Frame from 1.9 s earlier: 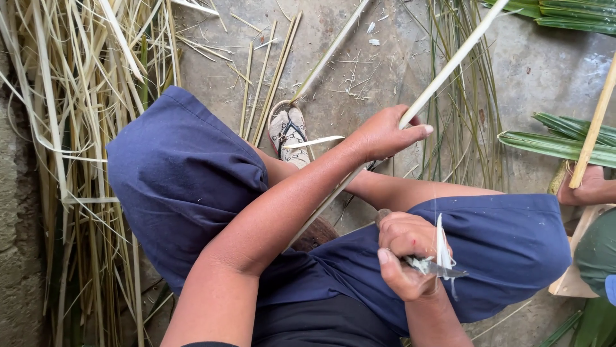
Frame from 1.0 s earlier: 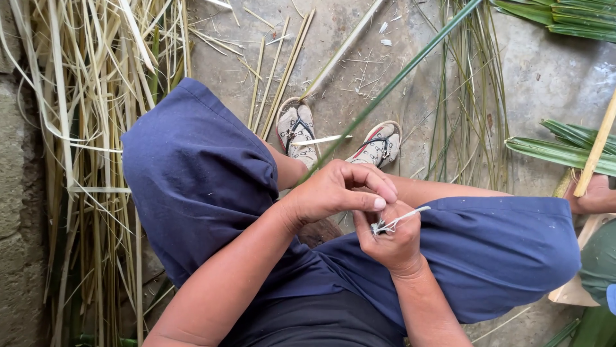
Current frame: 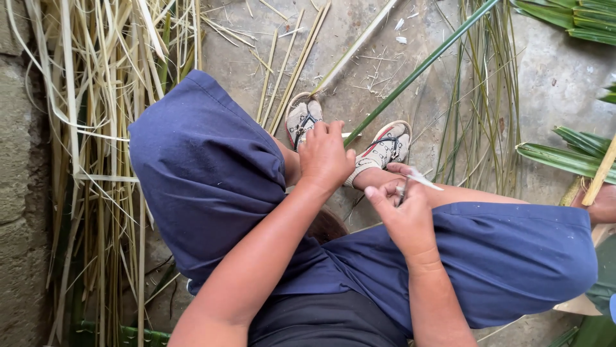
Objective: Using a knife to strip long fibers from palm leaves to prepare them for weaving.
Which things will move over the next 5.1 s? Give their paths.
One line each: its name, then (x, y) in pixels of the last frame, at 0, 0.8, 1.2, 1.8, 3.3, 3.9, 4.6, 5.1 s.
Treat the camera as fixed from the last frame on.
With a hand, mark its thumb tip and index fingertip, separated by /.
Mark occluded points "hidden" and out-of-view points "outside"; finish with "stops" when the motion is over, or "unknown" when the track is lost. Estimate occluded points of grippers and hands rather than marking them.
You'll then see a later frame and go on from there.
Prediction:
wooden-handled knife: (399, 193) (399, 188) (400, 185) (403, 184) (391, 119) (407, 121) (443, 90) (493, 74)
long green palm strip with a pale inner side: (380, 108) (423, 106) (419, 104) (414, 106) (378, 66) (367, 90) (348, 95) (344, 115)
left hand: (351, 154)/(341, 134) (374, 156)/(367, 167) (353, 167)/(365, 173) (354, 168)/(351, 181) (347, 90)/(340, 99) (335, 113)/(327, 122) (265, 152)/(261, 158) (173, 207)/(175, 205)
right hand: (372, 192)/(386, 172) (410, 160)/(407, 157) (404, 156)/(403, 147) (395, 148)/(394, 142) (381, 88)/(382, 85) (398, 79)/(403, 81) (444, 48)/(450, 53) (499, 36)/(498, 34)

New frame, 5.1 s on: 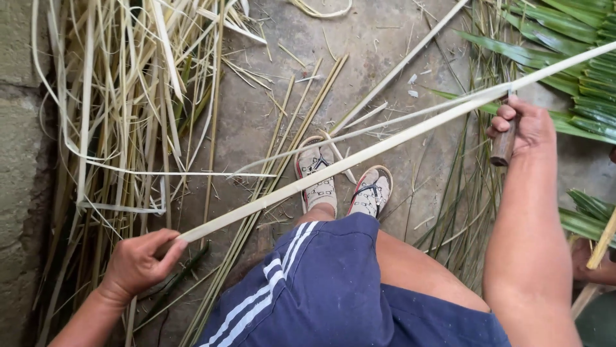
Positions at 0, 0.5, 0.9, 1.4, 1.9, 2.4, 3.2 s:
wooden-handled knife: (505, 133) (445, 140) (406, 163) (437, 148) (458, 119) (434, 125) (353, 166)
long green palm strip with a pale inner side: (356, 159) (355, 152) (359, 144) (339, 165) (327, 166) (335, 169) (319, 149)
long curling pale fiber strip: (366, 130) (326, 127) (304, 130) (312, 116) (333, 76) (335, 55) (333, 60)
left hand: (180, 240)/(181, 239) (320, 178)/(314, 181) (347, 152)/(339, 162) (302, 188)/(293, 196) (210, 237)/(212, 245) (192, 296)/(189, 297) (299, 158)/(302, 162)
right hand: (514, 98)/(513, 96) (455, 102)/(464, 105) (402, 128)/(405, 125) (440, 106)/(447, 110) (469, 82)/(468, 79) (438, 86)/(438, 86) (344, 136)/(343, 132)

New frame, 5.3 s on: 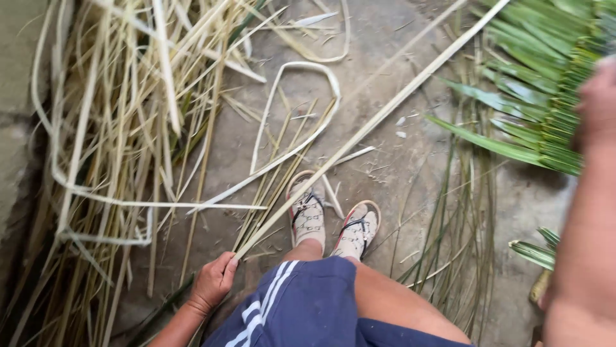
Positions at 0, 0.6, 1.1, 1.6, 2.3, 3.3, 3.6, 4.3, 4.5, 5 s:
wooden-handled knife: hidden (437, 148) (367, 213) (363, 209) (364, 208) (363, 209) (365, 209) (365, 208) (366, 207) (374, 212)
long green palm strip with a pale inner side: (332, 161) (323, 158) (319, 147) (319, 147) (319, 147) (319, 147) (319, 147) (319, 147) (319, 147) (329, 137)
long curling pale fiber strip: (335, 96) (335, 96) (335, 96) (340, 93) (342, 80) (186, 18) (238, 28) stops
thin straight pale fiber strip: (399, 53) (399, 53) (399, 53) (398, 66) (421, 60) hidden hidden hidden hidden hidden
short flat pale shaving: (352, 155) (352, 155) (352, 155) (352, 155) (352, 155) (352, 155) (352, 155) (346, 175) (347, 138) (348, 11)
short tapered pale shaving: (332, 196) (332, 196) (332, 196) (332, 196) (315, 180) hidden hidden hidden hidden hidden
left hand: (233, 264)/(235, 258) (244, 246)/(241, 242) (268, 177)/(263, 161) (285, 155)/(279, 151) (309, 182)/(301, 177) (145, 46)/(129, 13) (352, 177)/(358, 160) (340, 180)/(343, 173) (257, 89)/(226, 56) (313, 152)/(313, 146)
right hand: (594, 86)/(611, 94) (436, 156)/(443, 134) (365, 218)/(366, 206) (362, 214)/(361, 204) (361, 212)/(360, 204) (361, 214)/(360, 206) (363, 213)/(362, 205) (364, 212)/(362, 206) (363, 211)/(362, 205) (376, 205)/(368, 202)

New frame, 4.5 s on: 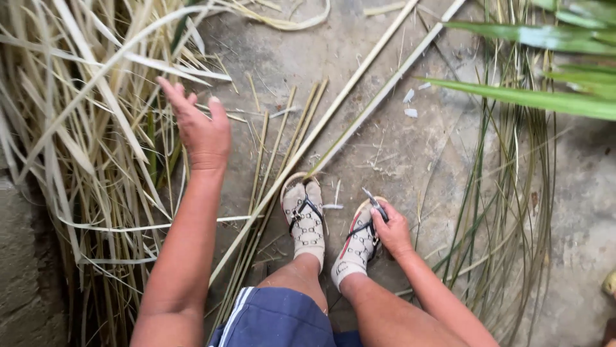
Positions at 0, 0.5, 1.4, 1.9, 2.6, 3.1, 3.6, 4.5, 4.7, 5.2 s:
wooden-handled knife: (377, 206) (386, 211) (411, 188) (537, 112) (458, 171) (394, 196) (390, 187) (375, 194) (378, 190) (393, 195)
long green palm strip with a pale inner side: (303, 147) (318, 136) (394, 158) (400, 163) (360, 156) (347, 137) (347, 137) (347, 137) (347, 137) (340, 153)
short flat pale shaving: (318, 144) outside stops
left hand: (213, 103)/(160, 79) (310, 149)/(308, 143) (364, 200)/(365, 187) (367, 206)/(374, 199) (359, 190)/(355, 159) (364, 167)/(360, 169) (286, 158)/(283, 148) (350, 200)/(372, 182) (330, 187)/(340, 170) (309, 201)/(303, 196)
right hand: (374, 212)/(373, 204) (389, 204)/(380, 200) (404, 154)/(402, 157) (535, 62)/(515, 61) (445, 131)/(436, 117) (377, 183)/(378, 148) (385, 199)/(387, 165) (377, 202)/(371, 165) (376, 204)/(379, 163) (387, 207)/(393, 172)

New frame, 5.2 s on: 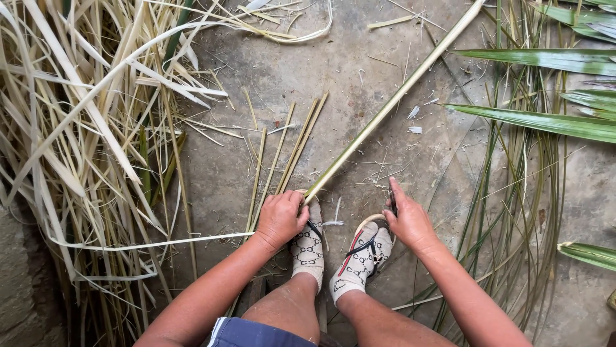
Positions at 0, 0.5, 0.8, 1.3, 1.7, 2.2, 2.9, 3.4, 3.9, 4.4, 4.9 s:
wooden-handled knife: (393, 202) (406, 197) (445, 154) (431, 159) (436, 162) (486, 106) (501, 116) (502, 119) (493, 113) (498, 117) (508, 127)
long green palm strip with a pale inner side: (337, 166) (363, 179) (358, 191) (361, 192) (387, 169) (424, 177) (429, 182) (430, 183) (428, 178) (432, 178) (433, 177)
left hand: (306, 208)/(300, 203) (307, 239)/(308, 239) (288, 265)/(287, 262) (365, 184)/(374, 167) (362, 183)/(374, 175) (373, 207)/(387, 206) (373, 211)/(388, 217) (378, 215)/(389, 214) (375, 215)/(385, 210) (377, 215)/(389, 213) (379, 216)/(392, 220)
right hand: (386, 214)/(393, 179) (399, 188)/(406, 180) (452, 116)/(448, 112) (437, 122)/(436, 116) (451, 134)/(430, 148) (453, 119)/(458, 125) (462, 120)/(469, 136) (468, 123)/(476, 141) (463, 121)/(466, 134) (466, 121)/(471, 140) (468, 122)/(479, 149)

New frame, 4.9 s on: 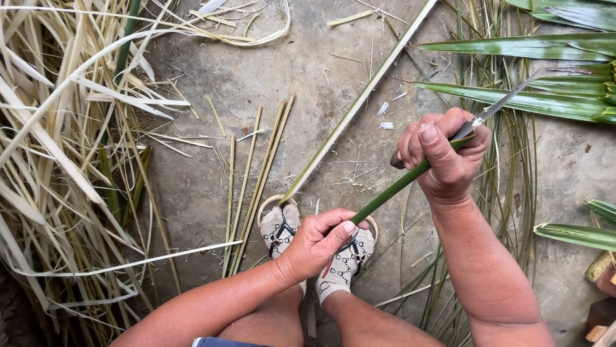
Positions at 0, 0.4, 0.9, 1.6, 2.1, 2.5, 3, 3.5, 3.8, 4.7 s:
wooden-handled knife: (468, 128) (461, 134) (454, 125) (374, 190) (428, 125) (385, 169) (341, 204) (383, 158) (354, 186) (399, 166)
long green palm strip with a pale inner side: (375, 203) (373, 201) (368, 201) (367, 197) (395, 159) (391, 163) (377, 165) (389, 150) (384, 156) (409, 156)
left hand: (352, 225)/(365, 227) (347, 223)/(361, 228) (346, 221)/(355, 227) (342, 218)/(347, 231) (321, 228)/(325, 252) (320, 229)/(322, 254) (319, 223)/(323, 249) (312, 230)/(314, 252) (315, 226)/(316, 250) (321, 231)/(323, 249)
right hand: (428, 126)/(442, 152) (424, 123)/(433, 154) (413, 136)/(422, 144) (335, 198)/(357, 207) (402, 123)/(404, 142) (349, 173)/(368, 183) (314, 209)/(334, 218) (358, 155)/(365, 171) (331, 190)/(346, 193) (373, 161)/(383, 169)

